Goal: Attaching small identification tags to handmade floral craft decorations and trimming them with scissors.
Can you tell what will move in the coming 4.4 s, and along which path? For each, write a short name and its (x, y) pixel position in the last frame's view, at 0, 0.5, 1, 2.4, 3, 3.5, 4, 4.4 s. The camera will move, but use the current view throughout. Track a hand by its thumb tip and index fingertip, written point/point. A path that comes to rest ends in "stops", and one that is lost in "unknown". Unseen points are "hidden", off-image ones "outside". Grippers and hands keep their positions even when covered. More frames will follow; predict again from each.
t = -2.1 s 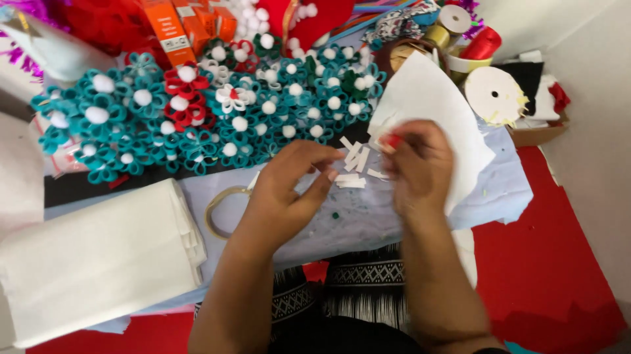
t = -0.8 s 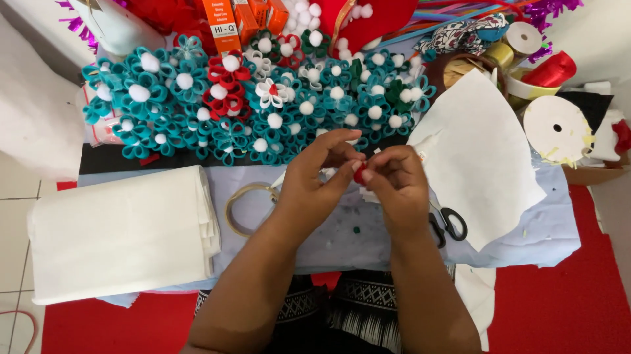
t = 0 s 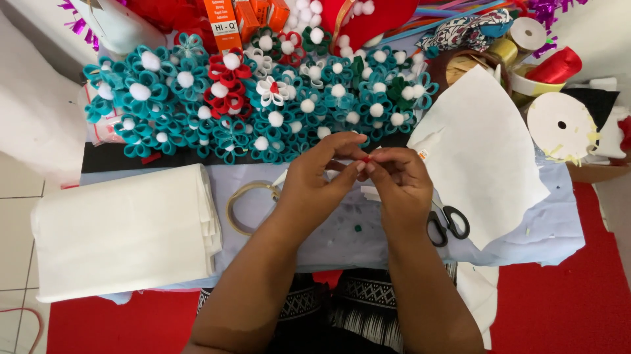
red felt strip: (366, 160) (348, 157) (350, 160) (349, 177) (352, 173) (361, 168) (332, 157) (361, 163)
left hand: (362, 164)/(364, 137) (353, 160)/(356, 131) (357, 161)/(365, 136) (353, 176)/(370, 165) (355, 172)/(369, 150) (351, 167)/(364, 146) (331, 144)/(330, 128) (360, 167)/(361, 155)
right hand: (368, 161)/(376, 156) (359, 153)/(359, 150) (363, 153)/(359, 152) (367, 174)/(360, 181) (372, 167)/(363, 173) (379, 162)/(369, 164) (368, 171)/(353, 173) (370, 162)/(365, 168)

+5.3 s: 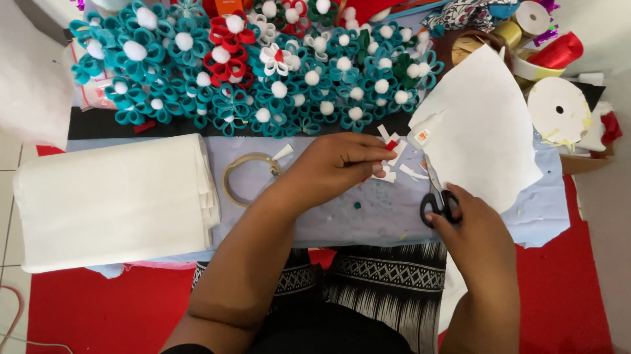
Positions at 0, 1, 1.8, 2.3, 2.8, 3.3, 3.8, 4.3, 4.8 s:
red felt strip: (389, 148) (379, 146) (383, 172) (384, 177) (385, 180) (362, 105) (366, 126) (395, 146) (348, 115)
black-handled scissors: (436, 192) (428, 208) (402, 221) (399, 222) (398, 224) (422, 212) (525, 92) (475, 93) (375, 138)
left hand: (378, 165)/(395, 153) (366, 162)/(391, 142) (364, 189)/(403, 160) (360, 191)/(404, 164) (358, 194)/(405, 169) (343, 141)/(367, 104) (354, 155)/(374, 112) (384, 166)/(403, 138) (345, 120)/(340, 101)
right hand: (431, 214)/(446, 185) (431, 233)/(430, 203) (402, 239)/(396, 212) (401, 241)/(394, 217) (399, 243)/(391, 219) (421, 221)/(417, 191) (511, 104)/(512, 79) (462, 95)/(472, 85) (363, 152)/(369, 126)

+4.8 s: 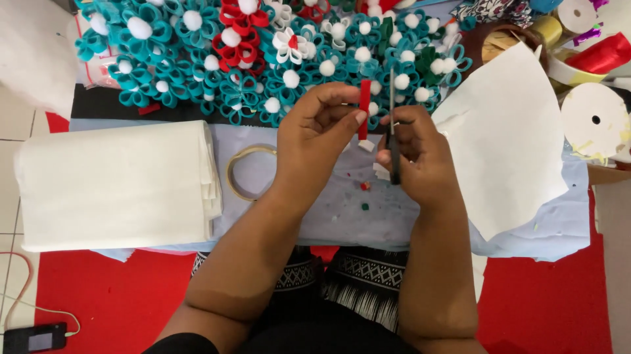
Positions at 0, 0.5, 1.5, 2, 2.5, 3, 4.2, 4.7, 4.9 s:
red felt strip: (364, 110) (379, 116) (370, 101) (374, 110) (376, 111) (373, 106) (356, 105) (345, 111) (357, 115)
black-handled scissors: (392, 138) (387, 144) (409, 133) (409, 145) (410, 146) (414, 136) (397, 147) (438, 185) (444, 159)
left hand: (361, 115)/(357, 94) (371, 120)/(376, 97) (355, 117)/(374, 106) (353, 121)/(379, 110) (350, 123)/(376, 111) (348, 121)/(373, 106) (346, 109)/(362, 96) (342, 102)/(351, 91) (356, 108)/(363, 98)
right hand: (377, 151)/(386, 123) (368, 155)/(375, 132) (389, 152)/(398, 114) (394, 167)/(397, 133) (397, 168)/(401, 135) (405, 154)/(415, 121) (412, 171)/(398, 137) (423, 184)/(431, 177) (442, 175)/(452, 174)

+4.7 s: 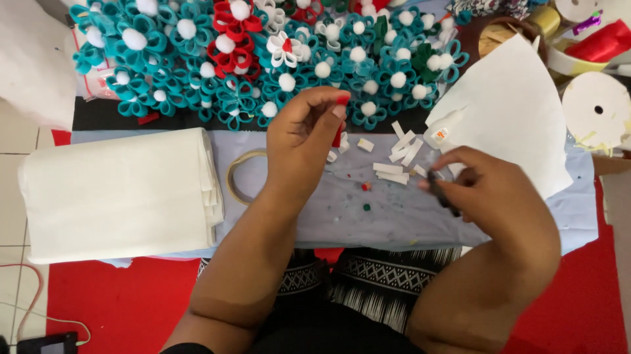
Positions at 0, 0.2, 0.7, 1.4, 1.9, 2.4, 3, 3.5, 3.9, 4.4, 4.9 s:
red felt strip: (340, 118) (352, 121) (374, 127) (370, 129) (357, 143) (378, 126) (380, 129) (376, 125) (377, 126) (377, 130) (376, 133)
black-handled scissors: (437, 187) (443, 160) (456, 160) stops
left hand: (337, 109)/(345, 97) (351, 114)/(357, 105) (371, 129)/(378, 119) (364, 126)/(369, 126) (360, 117)/(365, 120) (370, 122)/(376, 122) (372, 126)/(379, 125) (368, 126)/(376, 124) (370, 131)/(383, 116) (367, 138)/(371, 97) (369, 143)/(373, 98)
right hand: (422, 186)/(431, 179) (441, 176)/(452, 175) (422, 135)/(423, 133) (381, 119)/(376, 121) (378, 122)/(368, 116) (393, 121)/(383, 115) (388, 121)/(385, 122) (389, 120)/(377, 115) (387, 117)/(381, 105) (390, 123)/(380, 116) (390, 121)/(375, 128)

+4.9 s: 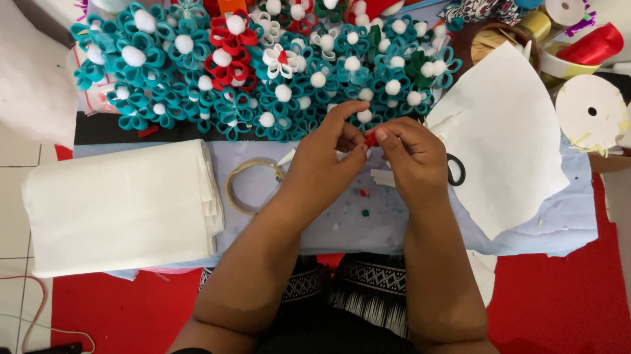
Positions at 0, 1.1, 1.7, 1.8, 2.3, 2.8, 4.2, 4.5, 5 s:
left hand: (364, 149)/(367, 105) (358, 150)/(365, 108) (359, 150)/(367, 109) (364, 150)/(369, 110) (364, 143)/(369, 107) (365, 143)/(369, 108) (366, 148)/(376, 109) (367, 147)/(381, 110) (367, 147)/(383, 116)
right hand: (384, 127)/(370, 134) (374, 130)/(364, 133) (374, 132)/(367, 132) (374, 130)/(365, 132) (383, 127)/(370, 133) (377, 131)/(369, 129) (377, 132)/(369, 133) (379, 134)/(371, 136) (373, 141)/(372, 140)

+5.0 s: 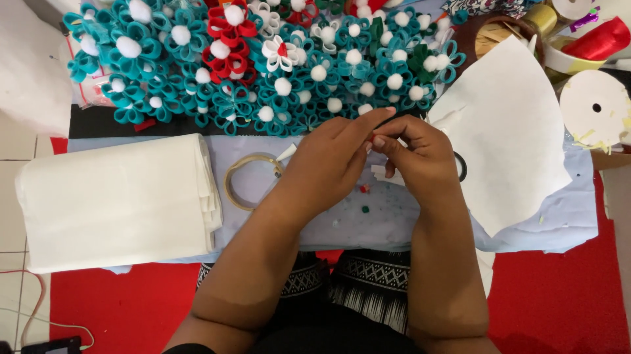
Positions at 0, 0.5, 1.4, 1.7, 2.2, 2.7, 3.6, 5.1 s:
red felt strip: (373, 140) (370, 137) (375, 132) (379, 134) (380, 132) (378, 133) (373, 135) (346, 132)
left hand: (368, 142)/(385, 110) (370, 140)/(383, 109) (357, 125)/(370, 96) (366, 126)/(378, 104) (369, 127)/(380, 104) (368, 126)/(378, 102) (369, 139)/(372, 97) (348, 109)/(331, 84)
right hand: (374, 136)/(373, 135) (376, 134)/(376, 134) (382, 131)/(377, 129) (387, 129)/(381, 128) (386, 127)/(381, 129) (386, 128)/(380, 130) (382, 126)/(376, 131) (375, 118)/(352, 107)

